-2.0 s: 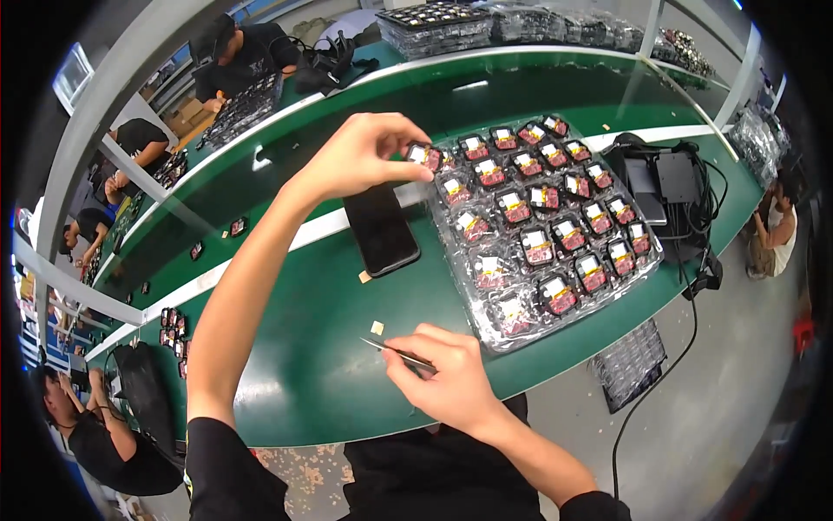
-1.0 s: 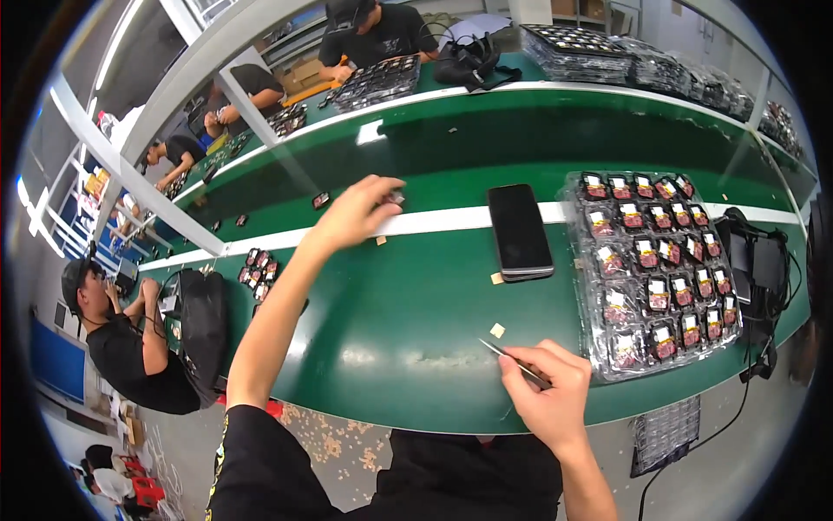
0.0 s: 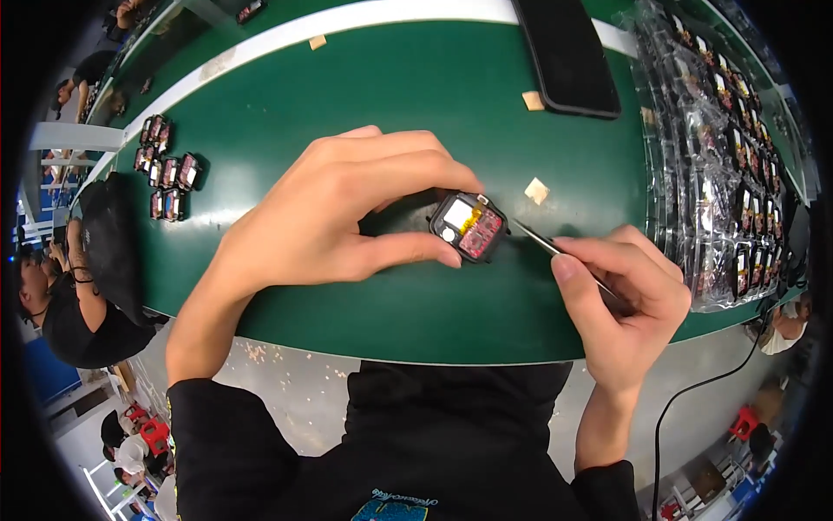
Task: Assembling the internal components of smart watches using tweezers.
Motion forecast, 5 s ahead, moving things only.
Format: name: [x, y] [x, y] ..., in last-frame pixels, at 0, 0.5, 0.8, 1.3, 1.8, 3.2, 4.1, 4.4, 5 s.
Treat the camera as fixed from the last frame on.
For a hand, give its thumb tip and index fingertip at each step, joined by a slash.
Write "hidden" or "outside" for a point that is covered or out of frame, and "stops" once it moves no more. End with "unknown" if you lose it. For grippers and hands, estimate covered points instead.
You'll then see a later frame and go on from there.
metal tweezers: [568, 260] [543, 257] [545, 259] [535, 250] [542, 258] [563, 256] [553, 254] [545, 255] [576, 258]
open smartwatch case with red board: [469, 227] [473, 239] [470, 236] [474, 232] [461, 239] [454, 235] [700, 73] stops
open smartwatch case with red board: hidden hidden hidden hidden hidden outside outside outside [427, 145]
left hand: [435, 260]/[467, 187] [441, 282]/[473, 201] [438, 280]/[470, 199] [447, 271]/[472, 200] [431, 291]/[466, 204] [438, 269]/[466, 206] outside outside [432, 184]/[438, 107]
right hand: [558, 261]/[565, 240] [541, 257]/[539, 240] [540, 258]/[541, 239] [535, 255]/[535, 229] [539, 263]/[535, 243] [550, 248]/[558, 231] [543, 251]/[546, 233] [535, 253]/[536, 235] [557, 253]/[570, 231]

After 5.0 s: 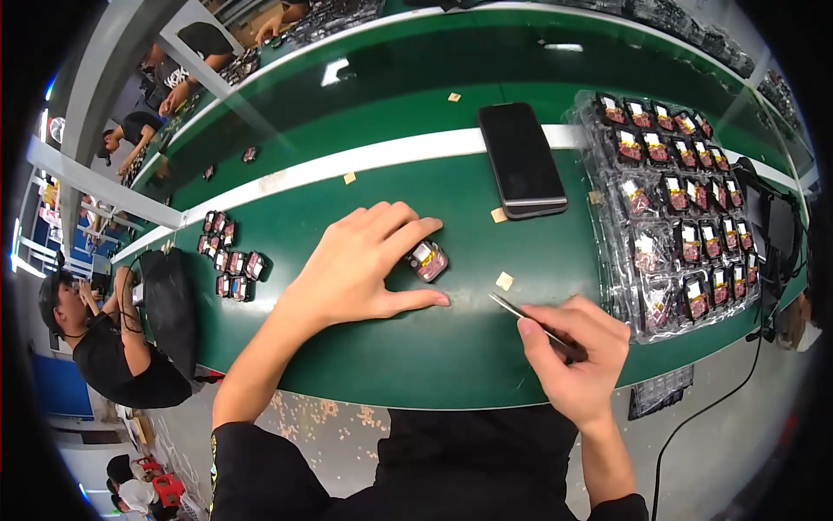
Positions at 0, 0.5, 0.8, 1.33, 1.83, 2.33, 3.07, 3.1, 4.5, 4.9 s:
metal tweezers: [536, 326] [527, 329] [516, 331] [515, 329] [516, 331] [516, 333] [515, 333] [513, 334] [515, 323] [522, 323]
open smartwatch case with red board: [427, 260] [457, 310] [461, 315] [463, 313] [456, 318] [456, 320] [458, 319] [457, 319] [632, 187] [644, 194]
left hand: [436, 285]/[435, 231] [440, 339]/[460, 288] [446, 349]/[464, 296] [450, 346]/[462, 293] [438, 352]/[456, 296] [441, 354]/[458, 302] [441, 351]/[460, 302] [441, 350]/[460, 301] [607, 190]/[638, 158] [365, 125]/[348, 100]
right hand: [523, 324]/[529, 307] [521, 329]/[525, 316] [511, 329]/[512, 319] [514, 329]/[512, 312] [514, 331]/[506, 315] [514, 333]/[505, 320] [511, 332]/[506, 321] [510, 331]/[505, 321] [507, 324]/[509, 312] [512, 321]/[514, 309]

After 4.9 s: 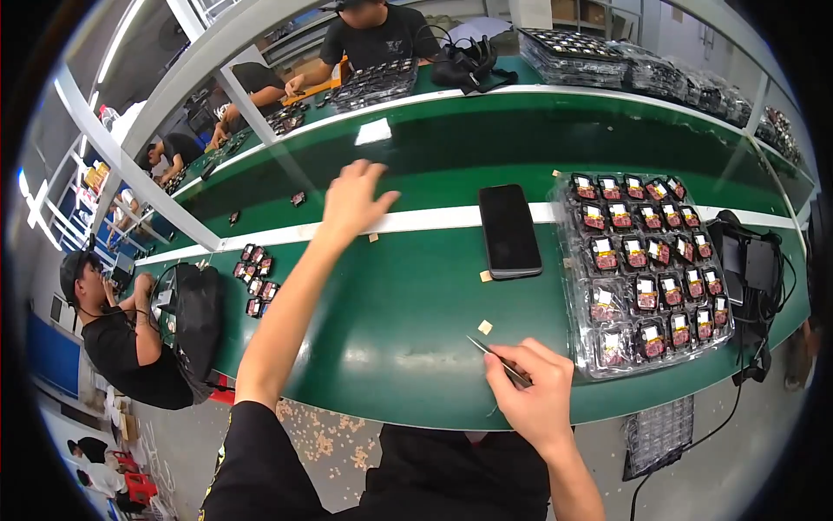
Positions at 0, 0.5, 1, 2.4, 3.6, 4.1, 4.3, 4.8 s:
open smartwatch case with red board: hidden [436, 271] [449, 316] [458, 351] [451, 355] stops
left hand: [393, 194]/[382, 171] [431, 290]/[448, 244] [435, 331]/[449, 295] [440, 375]/[457, 332] [432, 375]/[453, 340] stops

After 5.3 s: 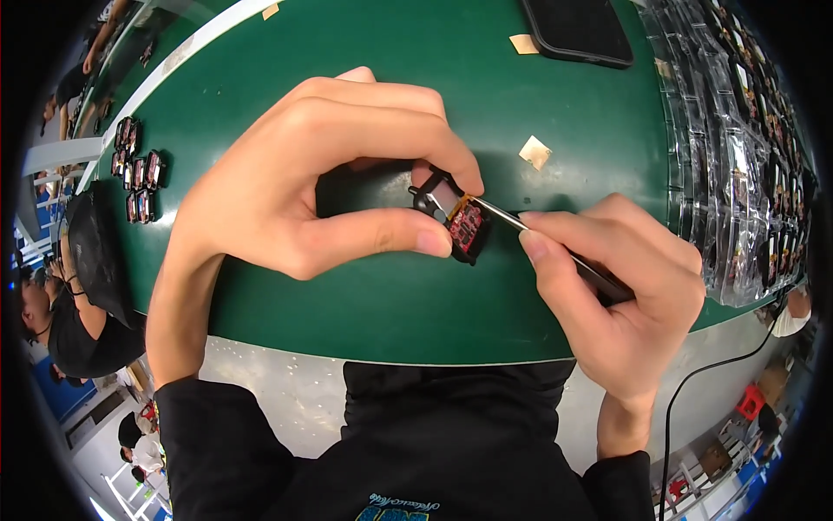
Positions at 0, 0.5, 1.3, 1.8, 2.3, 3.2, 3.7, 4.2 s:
metal tweezers: [549, 245] [551, 248] [588, 239] [567, 244] [565, 242] [580, 239] [584, 247] [555, 243]
open smartwatch case with red board: [452, 215] [453, 215] [450, 212] [703, 108] [755, 185] stops
open smartwatch case with red board: hidden hidden outside outside outside [363, 55] [429, 147] [464, 216]
left hand: [417, 267]/[449, 184] [415, 266]/[447, 184] [424, 251]/[460, 172] [670, 163]/[710, 77] outside [391, 165]/[403, 16] [409, 210]/[440, 125] [431, 269]/[466, 177]
right hand: [538, 243]/[536, 218] [541, 249]/[539, 224] [568, 227]/[579, 207] [552, 231]/[556, 211] [553, 238]/[553, 218] [565, 226]/[574, 205] [565, 242]/[576, 215] [543, 242]/[542, 219]

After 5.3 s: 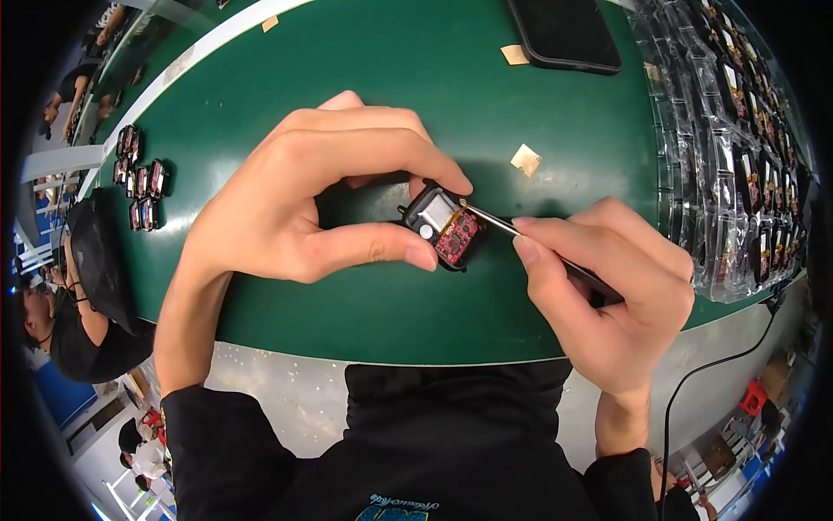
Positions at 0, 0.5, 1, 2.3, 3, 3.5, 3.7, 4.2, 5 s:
metal tweezers: [540, 249] [537, 249] [538, 250] [563, 298] [546, 358] [597, 310] [606, 289] hidden hidden
open smartwatch case with red board: [442, 227] [444, 229] [444, 231] [455, 215] [751, 258] stops
clear plastic compartment tray: [654, 303] [654, 303] [654, 303] [654, 303] [654, 303] [654, 303] [654, 303] [645, 302] [695, 318]
left hand: [412, 280]/[436, 183] [419, 284]/[440, 194] [418, 282]/[441, 195] [421, 247]/[450, 179] [692, 142]/[725, 108] outside outside outside outside
right hand: [536, 246]/[527, 224] [533, 249]/[522, 227] [531, 249]/[525, 227] [554, 287]/[562, 269] [541, 365]/[536, 344] [599, 304]/[590, 317] [603, 290]/[602, 292] [608, 264]/[610, 266] [692, 356]/[698, 356]

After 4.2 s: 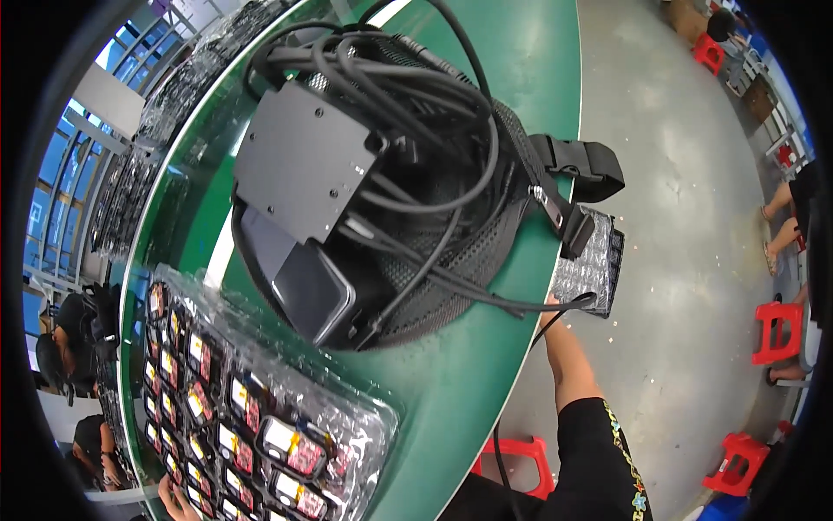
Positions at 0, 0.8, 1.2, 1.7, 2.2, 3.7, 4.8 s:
clear plastic compartment tray: [582, 260] [602, 242] [607, 257] [580, 256] [593, 262] [571, 259] [682, 33]
left hand: [174, 485]/[166, 475] [166, 475]/[159, 463] [182, 493]/[174, 480] [195, 507]/[176, 492] [185, 510]/[171, 491] [191, 511]/[180, 498] [235, 520]/[222, 510]
right hand: [530, 292]/[534, 286] [648, 252]/[650, 243] [584, 285]/[584, 263] [535, 308]/[536, 303] [522, 305]/[526, 301] [518, 270]/[521, 266] unknown

